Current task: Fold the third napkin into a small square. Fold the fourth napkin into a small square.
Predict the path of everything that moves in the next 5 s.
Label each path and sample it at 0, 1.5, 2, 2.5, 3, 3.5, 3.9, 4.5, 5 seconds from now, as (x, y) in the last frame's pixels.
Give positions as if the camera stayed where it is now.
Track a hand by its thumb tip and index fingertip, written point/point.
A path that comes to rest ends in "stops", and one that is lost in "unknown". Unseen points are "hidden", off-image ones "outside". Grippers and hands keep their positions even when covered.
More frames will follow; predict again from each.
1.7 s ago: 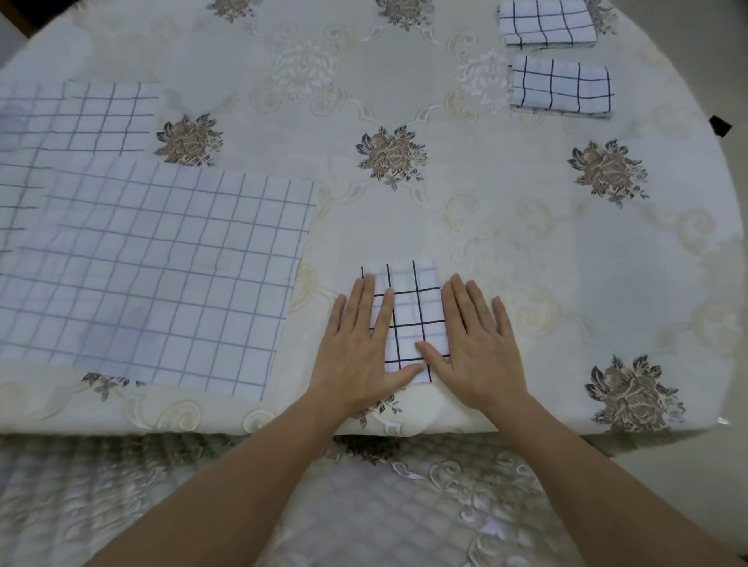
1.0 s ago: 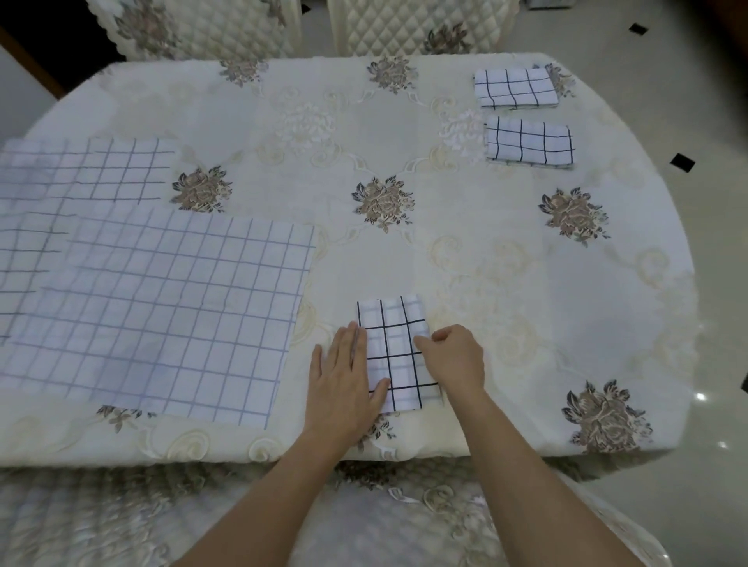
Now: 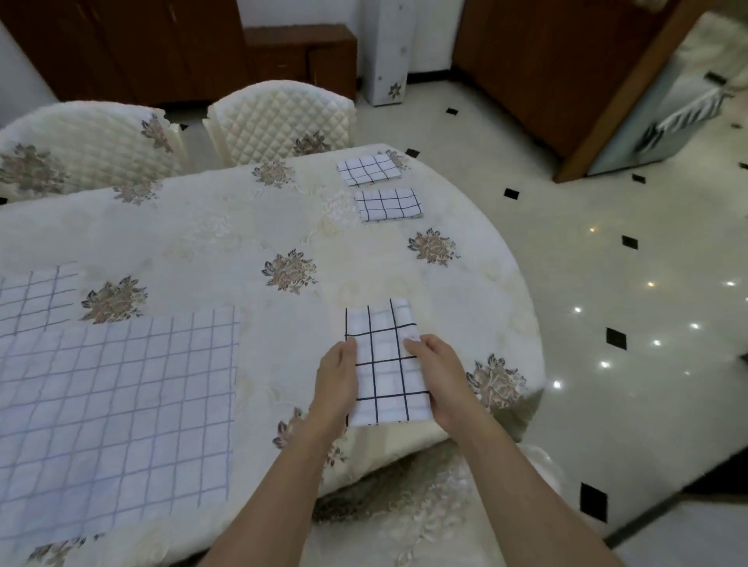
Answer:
white checked napkin: (387, 362) (654, 314) (670, 271) (597, 183) (496, 183) (463, 207) (438, 235) (401, 265) (403, 268)
left hand: (349, 339)/(368, 354) (640, 280)/(643, 303) (651, 243)/(656, 262) (580, 164)/(589, 176) (486, 169)/(499, 177) (470, 200)/(483, 197) (447, 238)/(460, 232) (408, 268)/(420, 266) (410, 268)/(418, 271)
right hand: (404, 343)/(401, 353) (691, 304)/(694, 324) (706, 258)/(710, 276) (623, 168)/(622, 182) (505, 157)/(516, 166) (456, 172)/(469, 178) (425, 201)/(437, 203) (384, 235)/(389, 243) (390, 238)/(394, 241)

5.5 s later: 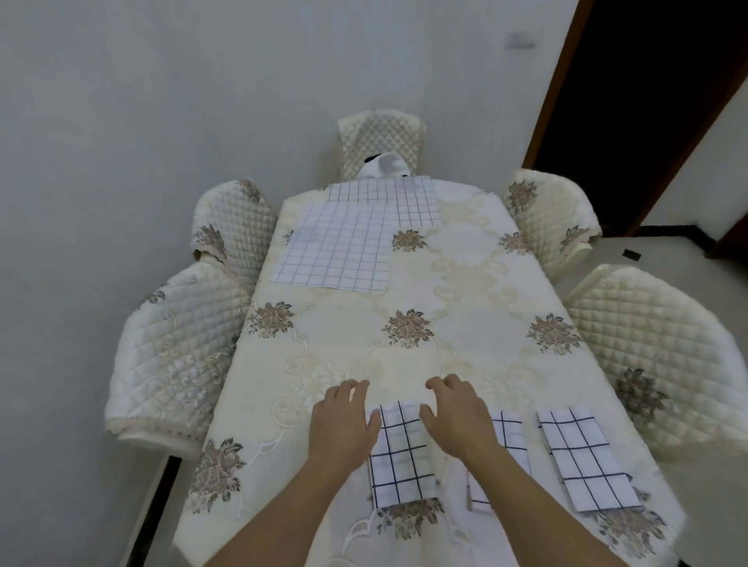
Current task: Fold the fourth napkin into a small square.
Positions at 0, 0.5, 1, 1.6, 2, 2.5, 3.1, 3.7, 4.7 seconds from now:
left hand: (375, 407)/(365, 380) (424, 366)/(409, 331) (344, 433)/(321, 394) outside outside outside (37, 267)/(38, 254) (128, 202)/(130, 195) (250, 145)/(256, 138)
right hand: (423, 401)/(429, 382) (456, 368)/(462, 335) (397, 427)/(399, 387) (100, 549)/(100, 501) (12, 483)/(26, 446) outside (68, 262)/(84, 247) (164, 216)/(175, 209) (265, 170)/(273, 167)

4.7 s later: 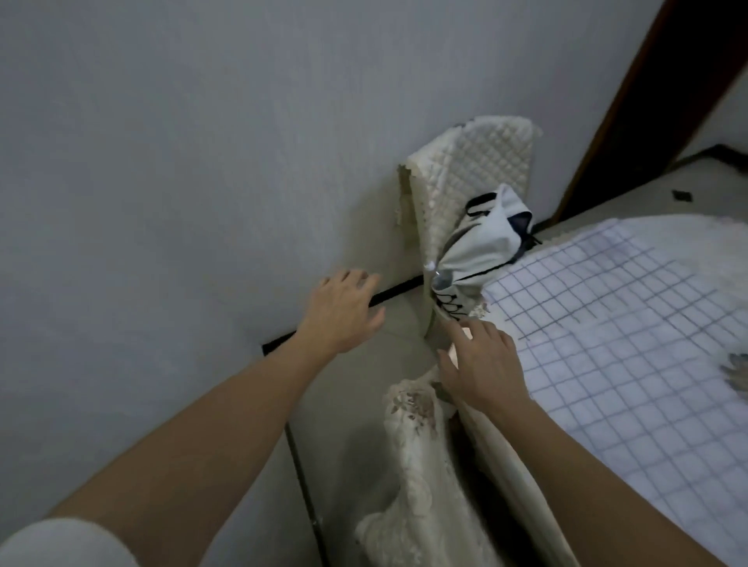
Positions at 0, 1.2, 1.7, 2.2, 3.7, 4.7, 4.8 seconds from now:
white checked napkin: (643, 427) (654, 447) (654, 445) (640, 448) (582, 459) (584, 449) (584, 449)
left hand: (383, 309)/(372, 279) (527, 412)/(549, 409) (542, 409)/(553, 409) (525, 400)/(527, 404) (562, 355)/(556, 354) (559, 449)/(582, 422) (553, 441)/(577, 415)
right hand: (446, 357)/(452, 338) outside/(659, 564) outside outside (716, 529)/(715, 535) (582, 466)/(627, 472) (600, 492)/(649, 502)

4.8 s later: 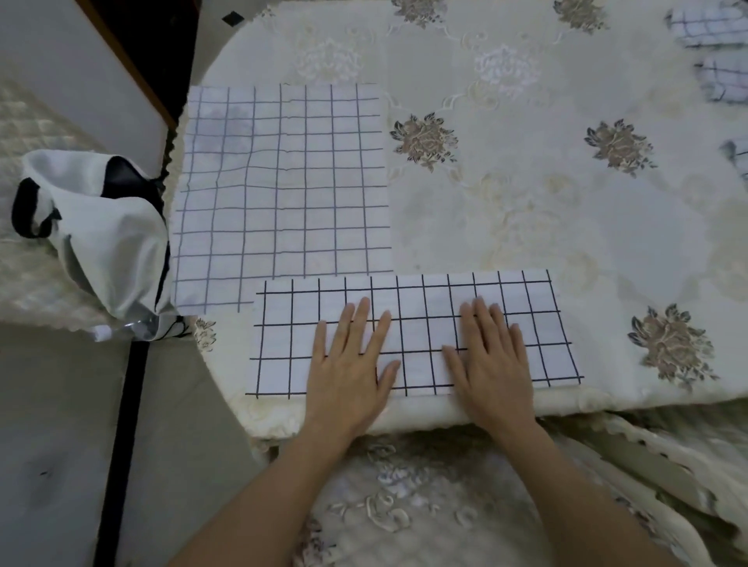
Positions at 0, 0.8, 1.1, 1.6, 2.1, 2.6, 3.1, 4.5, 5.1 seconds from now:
white checked napkin: (411, 333) (411, 333) (411, 333) (411, 333) (422, 349) (446, 348) (498, 332) (417, 341) (415, 344)
left hand: (392, 360)/(379, 315) (383, 351)/(368, 303) (322, 340)/(305, 294) (480, 317)/(494, 303) (549, 321)/(569, 320) (584, 311)/(590, 311) (616, 259)/(625, 260) (307, 358)/(309, 343) (315, 373)/(331, 351)
right hand: (451, 349)/(471, 310) (402, 344)/(429, 303) (514, 328)/(550, 295) (567, 346)/(589, 331) (563, 342)/(587, 349) (598, 332)/(603, 339) (655, 291)/(637, 315) (365, 386)/(370, 379) (351, 391)/(371, 385)

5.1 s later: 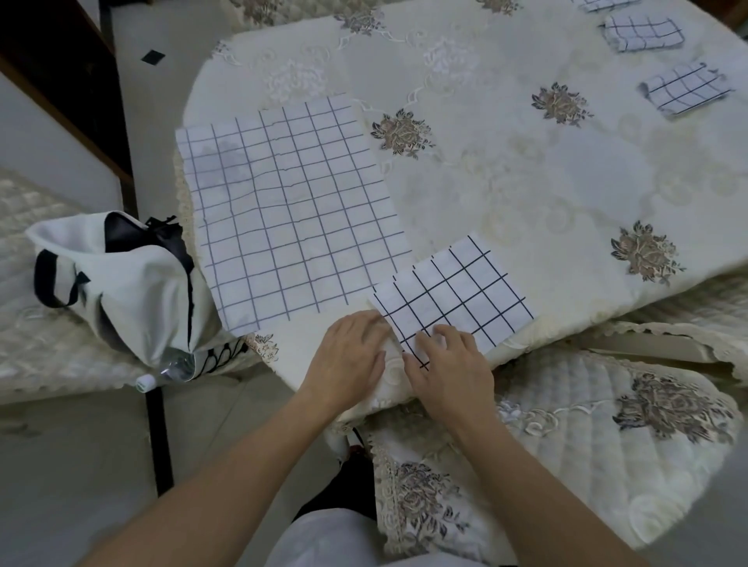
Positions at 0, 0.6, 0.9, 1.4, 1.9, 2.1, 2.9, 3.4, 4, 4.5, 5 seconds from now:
white checked napkin: (452, 304) (452, 304) (452, 304) (452, 304) (452, 304) (452, 304) (452, 304) (452, 304) (453, 311) (450, 309) (498, 291)
left hand: (379, 350)/(384, 329) (447, 331)/(421, 289) (442, 324)/(427, 279) (452, 320)/(422, 275) (472, 341)/(443, 293) (473, 342)/(450, 291) (433, 319)/(401, 275) (434, 320)/(401, 276) (488, 260)/(506, 257) (495, 266)/(506, 260) (534, 236)/(532, 234)
right hand: (413, 357)/(424, 349) (501, 283)/(499, 270) (427, 310)/(427, 277) (458, 282)/(464, 243) (469, 274)/(481, 234) (441, 317)/(447, 274) (459, 293)/(478, 252) (475, 263)/(490, 228) (522, 295)/(535, 290) (519, 293)/(527, 297) (559, 255)/(560, 247)

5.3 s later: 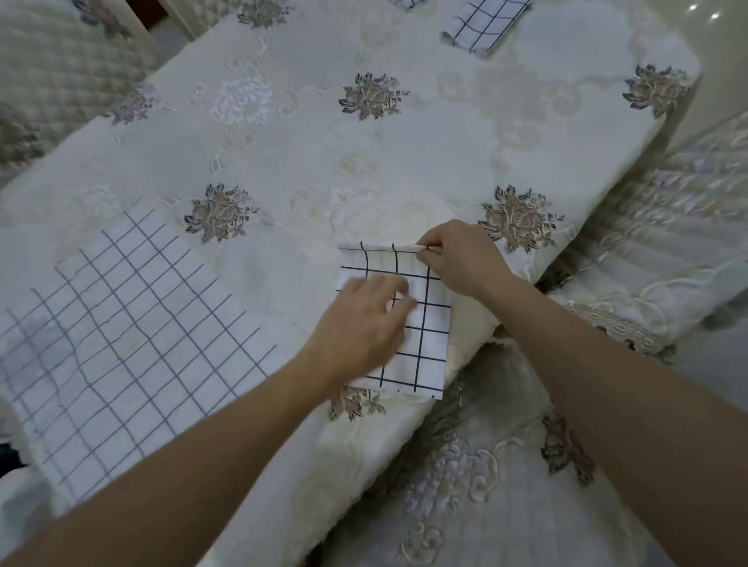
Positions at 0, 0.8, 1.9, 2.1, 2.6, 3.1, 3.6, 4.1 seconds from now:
white checked napkin: (392, 321) (377, 347) (381, 350) (383, 349) (392, 352) stops
left hand: (395, 318)/(404, 301) (365, 395)/(364, 364) (355, 440)/(339, 391) (356, 440)/(340, 392) (365, 334)/(371, 304) (392, 352)/(391, 303) (385, 345)/(376, 298) (369, 341)/(351, 295)
right hand: (423, 251)/(418, 258) (413, 327)/(400, 315) (408, 391)/(403, 378) (408, 392)/(404, 382) (398, 393)/(400, 385) (375, 342)/(382, 309) (384, 350)/(416, 306) (399, 358)/(436, 309)

